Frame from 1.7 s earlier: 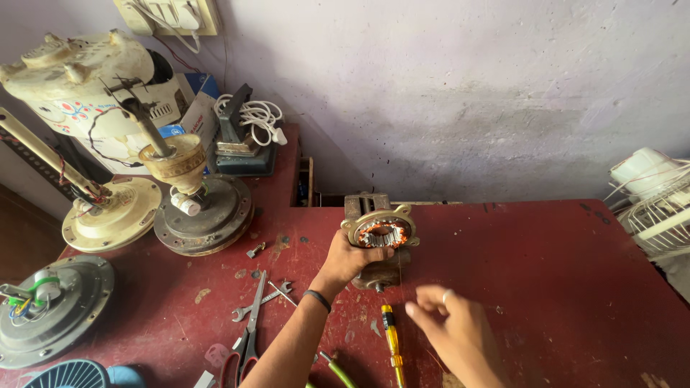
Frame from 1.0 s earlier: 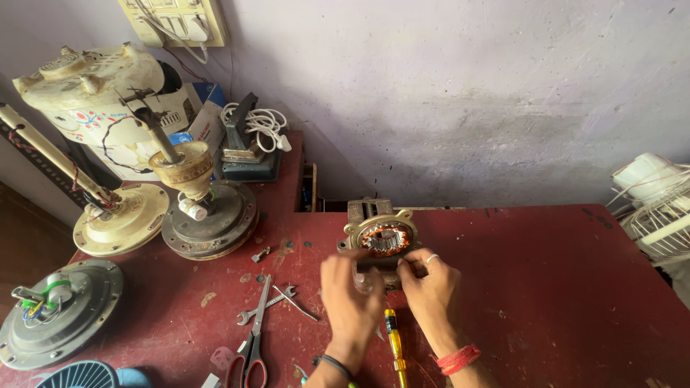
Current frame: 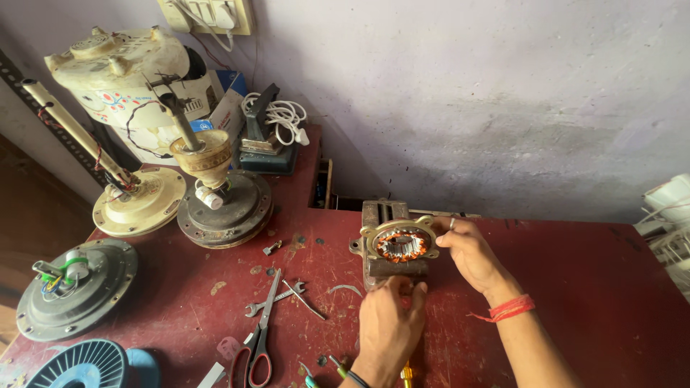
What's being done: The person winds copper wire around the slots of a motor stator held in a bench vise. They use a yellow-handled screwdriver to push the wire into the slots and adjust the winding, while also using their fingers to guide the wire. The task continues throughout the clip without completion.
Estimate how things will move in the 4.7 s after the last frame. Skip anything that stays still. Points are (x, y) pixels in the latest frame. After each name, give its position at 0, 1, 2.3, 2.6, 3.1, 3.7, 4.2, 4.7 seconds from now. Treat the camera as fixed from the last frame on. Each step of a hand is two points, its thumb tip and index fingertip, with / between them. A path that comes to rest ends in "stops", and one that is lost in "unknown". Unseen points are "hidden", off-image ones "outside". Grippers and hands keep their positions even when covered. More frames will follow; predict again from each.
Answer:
thin copper wire strand: hidden hidden hidden hidden (391, 367) (372, 312) (353, 257) hidden
left hand: (420, 287)/(408, 286) (411, 260)/(417, 282) (412, 260)/(409, 267) (402, 286)/(403, 292) (392, 374)/(388, 383) (327, 301)/(323, 284) (356, 234)/(383, 211) (409, 255)/(405, 229)
right hand: (440, 238)/(424, 225) (425, 251)/(413, 237) (422, 255)/(417, 245) (420, 257)/(415, 243) (420, 258)/(415, 246) (419, 257)/(414, 246) (426, 258)/(415, 237) (415, 254)/(412, 233)

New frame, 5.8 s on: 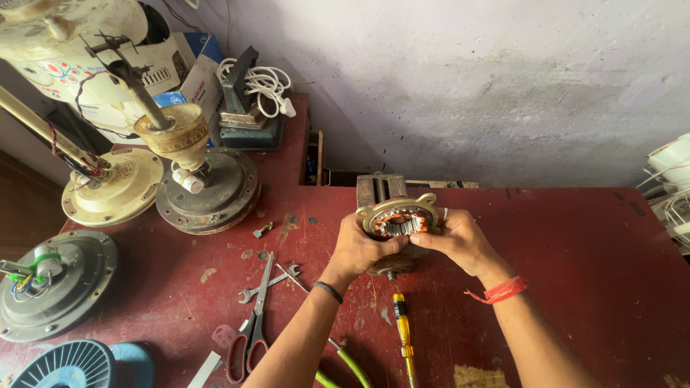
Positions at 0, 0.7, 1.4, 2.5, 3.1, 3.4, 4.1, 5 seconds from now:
left hand: (406, 241)/(403, 216) (401, 247)/(398, 221) (397, 246)/(393, 222) (406, 245)/(401, 212) (406, 247)/(398, 218) (406, 245)/(397, 216) (407, 253)/(401, 214) (374, 309)/(390, 292)
right hand: (416, 239)/(410, 227) (416, 243)/(414, 231) (416, 243)/(415, 231) (417, 242)/(416, 233) (418, 244)/(416, 230) (417, 244)/(413, 225) (420, 249)/(416, 218) (408, 277)/(406, 281)

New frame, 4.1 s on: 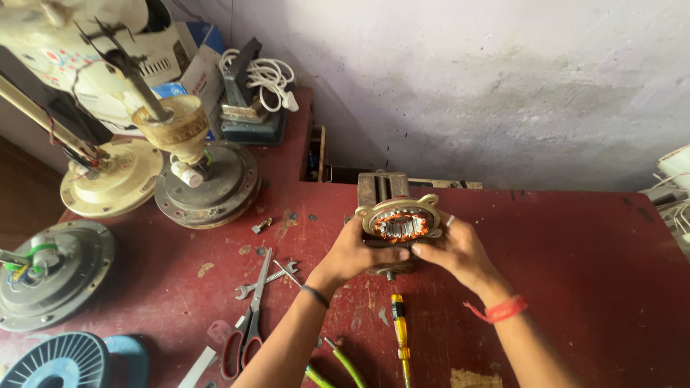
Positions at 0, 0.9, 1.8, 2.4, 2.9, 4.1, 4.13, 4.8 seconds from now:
thin copper wire strand: hidden hidden hidden outside (424, 377) hidden hidden (420, 364)
left hand: (405, 251)/(399, 211) (370, 307)/(386, 291) (419, 275)/(420, 266) (409, 251)/(402, 247) (403, 247)/(398, 245) (403, 269)/(395, 237) (402, 269)/(395, 238) (407, 243)/(402, 245)
right hand: (418, 247)/(415, 216) (405, 276)/(403, 280) (432, 296)/(424, 294) (430, 242)/(436, 231) (423, 237)/(433, 226) (440, 245)/(444, 247) (440, 245)/(444, 248) (422, 244)/(427, 239)

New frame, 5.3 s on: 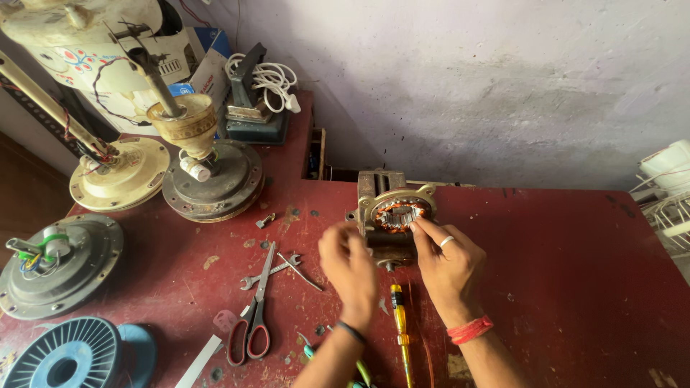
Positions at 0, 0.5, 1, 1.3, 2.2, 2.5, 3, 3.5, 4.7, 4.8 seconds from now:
thin copper wire strand: (423, 339) (419, 331) (418, 331) (418, 327) (428, 329) (438, 347) (419, 315) (416, 310) (411, 236) (408, 233)
left hand: (353, 233)/(358, 226) (373, 177)/(389, 198) (373, 185)/(383, 199) (364, 196)/(381, 206) (385, 236)/(395, 219) (408, 230)/(406, 213) (409, 233)/(406, 212) (408, 236)/(405, 205) (411, 231)/(402, 202) (408, 229)/(400, 201)
right hand: (417, 224)/(420, 216) (411, 224)/(416, 216) (412, 220)/(419, 215) (403, 235)/(406, 224) (409, 237)/(411, 229) (414, 238)/(421, 226) (415, 232)/(417, 228) (421, 238)/(423, 236) (416, 228)/(407, 198) (418, 229)/(408, 203)

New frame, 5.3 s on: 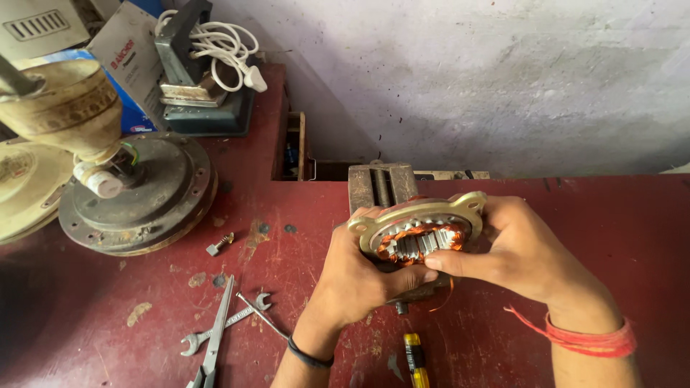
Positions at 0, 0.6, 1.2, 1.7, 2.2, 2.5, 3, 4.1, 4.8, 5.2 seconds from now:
thin copper wire strand: (450, 293) (495, 337) (469, 319) (478, 371) (473, 313) (476, 301) (490, 304) (465, 279) (449, 301) (448, 297)
right hand: (437, 263)/(434, 237) (470, 260)/(485, 229) (466, 290)/(468, 273) (451, 258)/(488, 223) (435, 266)/(414, 214) (440, 262)/(418, 216) (446, 261)/(429, 231) (472, 292)/(484, 288) (451, 273)/(469, 299) (446, 264)/(463, 297)

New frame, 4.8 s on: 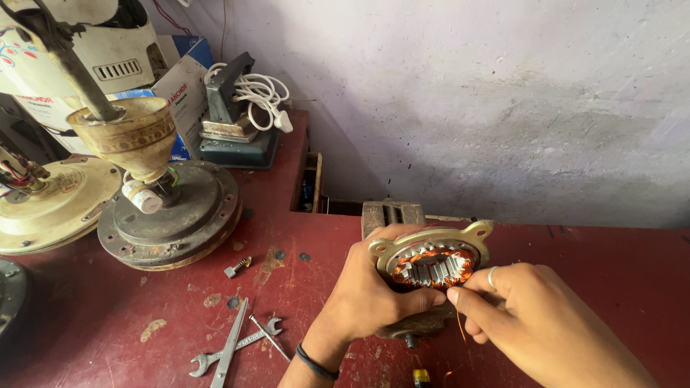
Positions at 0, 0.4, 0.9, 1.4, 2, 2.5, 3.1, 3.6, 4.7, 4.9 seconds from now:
thin copper wire strand: (460, 325) (459, 321) (481, 330) (474, 320) (472, 322) (470, 327) (465, 336) (460, 359) outside (472, 325)
left hand: (442, 301)/(428, 232) (442, 299)/(441, 243) (447, 294)/(444, 251) (447, 292)/(443, 238) (442, 290)/(434, 250) (438, 299)/(439, 247) (443, 297)/(442, 231) (440, 298)/(437, 243) stops
right hand: (461, 299)/(479, 325) (457, 290)/(473, 322) (469, 306)/(498, 336) (454, 285)/(449, 233) (456, 285)/(460, 228) (452, 287)/(464, 231) (449, 284)/(452, 238) (451, 287)/(443, 248) (486, 316)/(488, 308) (493, 379)/(493, 373)

